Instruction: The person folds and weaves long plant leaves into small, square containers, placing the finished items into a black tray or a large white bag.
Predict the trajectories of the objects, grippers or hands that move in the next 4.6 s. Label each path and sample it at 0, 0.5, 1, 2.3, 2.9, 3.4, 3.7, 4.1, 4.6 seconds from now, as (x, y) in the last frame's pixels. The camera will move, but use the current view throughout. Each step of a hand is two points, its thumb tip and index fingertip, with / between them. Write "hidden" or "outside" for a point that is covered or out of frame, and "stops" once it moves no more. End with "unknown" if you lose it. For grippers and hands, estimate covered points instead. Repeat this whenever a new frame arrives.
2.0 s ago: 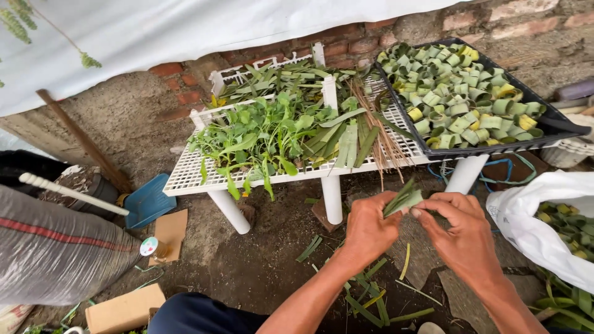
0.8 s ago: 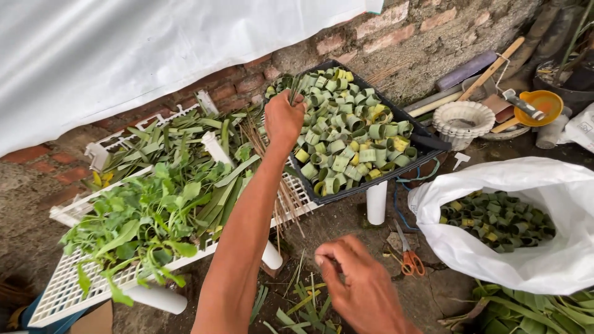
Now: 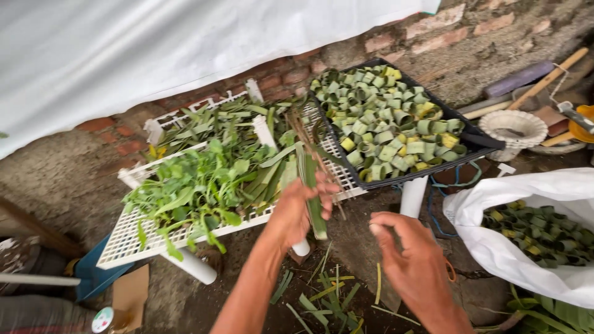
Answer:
bunch of green leaf strips: (312, 195) (248, 238) (273, 242) (317, 272) (299, 256) (287, 258) (291, 257) (296, 257) (279, 253)
rolled leaf strip: hidden hidden (284, 241) (347, 283) (327, 267) (316, 279) (320, 277) (323, 277) (309, 268)
left hand: (316, 187)/(324, 178) (251, 232)/(263, 222) (291, 260)/(296, 261) (344, 292)/(341, 293) (322, 266)/(321, 257) (306, 267)/(316, 272) (319, 277)/(315, 277) (324, 279)/(320, 281) (311, 269)/(305, 262)
right hand: (375, 232)/(370, 222) (286, 306)/(282, 299) (329, 261)/(327, 244) (361, 262)/(352, 243) (339, 272)/(338, 251) (329, 280)/(324, 266) (330, 283)/(325, 265) (334, 280)/(329, 268) (324, 280)/(317, 267)

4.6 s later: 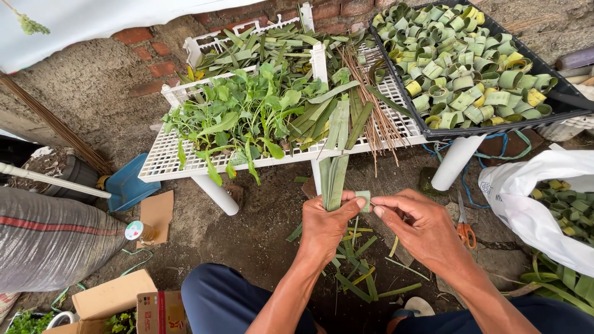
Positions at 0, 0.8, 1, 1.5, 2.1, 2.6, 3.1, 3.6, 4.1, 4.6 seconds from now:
bunch of green leaf strips: (332, 183) (378, 199) (391, 204) (383, 198) (343, 176) (341, 175) (344, 177) (344, 178) (343, 177) (339, 179)
rolled leaf strip: (363, 200) (377, 193) (381, 194) (381, 191) (375, 198) (375, 204) (377, 208) (377, 209) (374, 210) (371, 200)
left hand: (364, 202)/(357, 195) (372, 202)/(380, 203) (375, 206)/(380, 202) (371, 203)/(380, 200) (375, 204)/(373, 200) (374, 206)/(376, 208) (377, 209)/(378, 211) (376, 210)/(377, 213) (373, 212)/(377, 212) (369, 211)/(376, 205)
right hand: (379, 213)/(371, 201) (387, 211)/(380, 207) (392, 210)/(420, 232) (386, 208)/(384, 213) (391, 215)/(382, 203) (393, 213)/(383, 204) (394, 218)/(384, 206) (394, 220)/(383, 207) (389, 222)/(381, 208) (387, 212)/(378, 200)

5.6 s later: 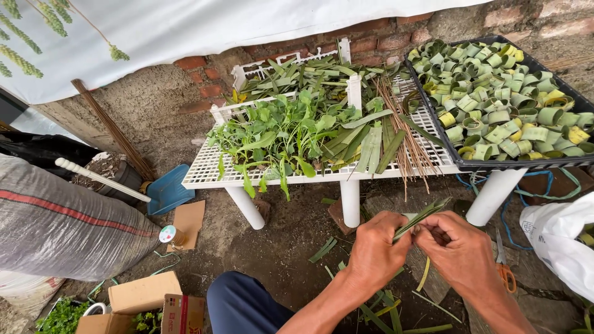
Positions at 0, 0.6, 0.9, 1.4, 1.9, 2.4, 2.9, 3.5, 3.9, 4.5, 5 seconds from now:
bunch of green leaf strips: (418, 219) (435, 232) (439, 236) (393, 196) (468, 50) (417, 89) (348, 177) (369, 172) (373, 156) (368, 166) (385, 174)
rolled leaf strip: (409, 217) (407, 217) (413, 220) (407, 194) hidden hidden hidden hidden hidden hidden hidden
rolled leaf strip: hidden hidden hidden hidden hidden hidden hidden (382, 186) (387, 177) (385, 191) (404, 193)
left hand: (407, 230)/(408, 234) (395, 225)/(401, 229) (396, 233)/(410, 223) (400, 201)/(403, 209) (461, 79)/(457, 75) (434, 91)/(439, 106) (360, 185)/(372, 183) (387, 185)/(391, 195) (388, 174)/(392, 184) (390, 191)/(380, 198) (403, 203)/(395, 205)
right hand: (420, 230)/(420, 231) (417, 234)/(415, 227) (419, 232)/(411, 236) (444, 230)/(436, 230) (432, 228)/(427, 229) (441, 211)/(435, 214) (404, 174)/(408, 170) (388, 165)/(396, 142) (411, 168)/(427, 137) (404, 185)/(408, 155) (429, 171)/(428, 154)

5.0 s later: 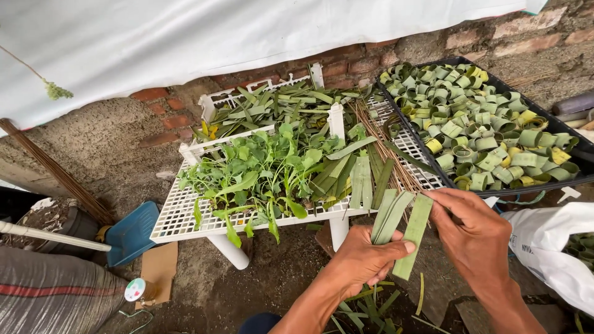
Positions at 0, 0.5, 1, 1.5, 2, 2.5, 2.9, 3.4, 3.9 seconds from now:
bunch of green leaf strips: (389, 216) (350, 197) (366, 202) (365, 205) (369, 205) (365, 205) (353, 194) (362, 200) (355, 197)
rolled leaf strip: (413, 236) (393, 223) (395, 227) (397, 232) (395, 229) (397, 236) (389, 217) (399, 230) (384, 213)
left hand: (415, 249)/(405, 250) (379, 217)/(372, 200) (388, 221)/(396, 213) (398, 234)/(385, 219) (398, 234)/(393, 229) (397, 239)/(391, 235) (390, 221)/(386, 212) (401, 234)/(394, 229) (384, 217)/(379, 209)
right hand: (435, 209)/(432, 191) (404, 227)/(397, 215) (401, 230)/(402, 217) (407, 231)/(402, 217) (404, 231)/(398, 224) (406, 223)/(390, 226) (413, 221)/(400, 201) (413, 219)/(385, 215) (400, 233)/(396, 215)

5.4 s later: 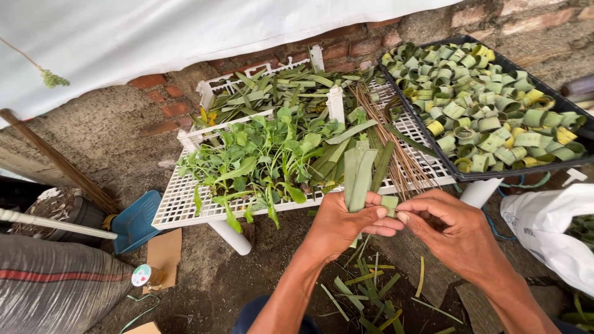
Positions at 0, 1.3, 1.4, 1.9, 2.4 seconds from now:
bunch of green leaf strips: (358, 180) (365, 184) (366, 184) (365, 183) (390, 196)
left hand: (387, 212)/(392, 208) (385, 213)/(389, 213) (385, 214)/(389, 213) (386, 211)/(393, 207) (385, 212)/(390, 226)

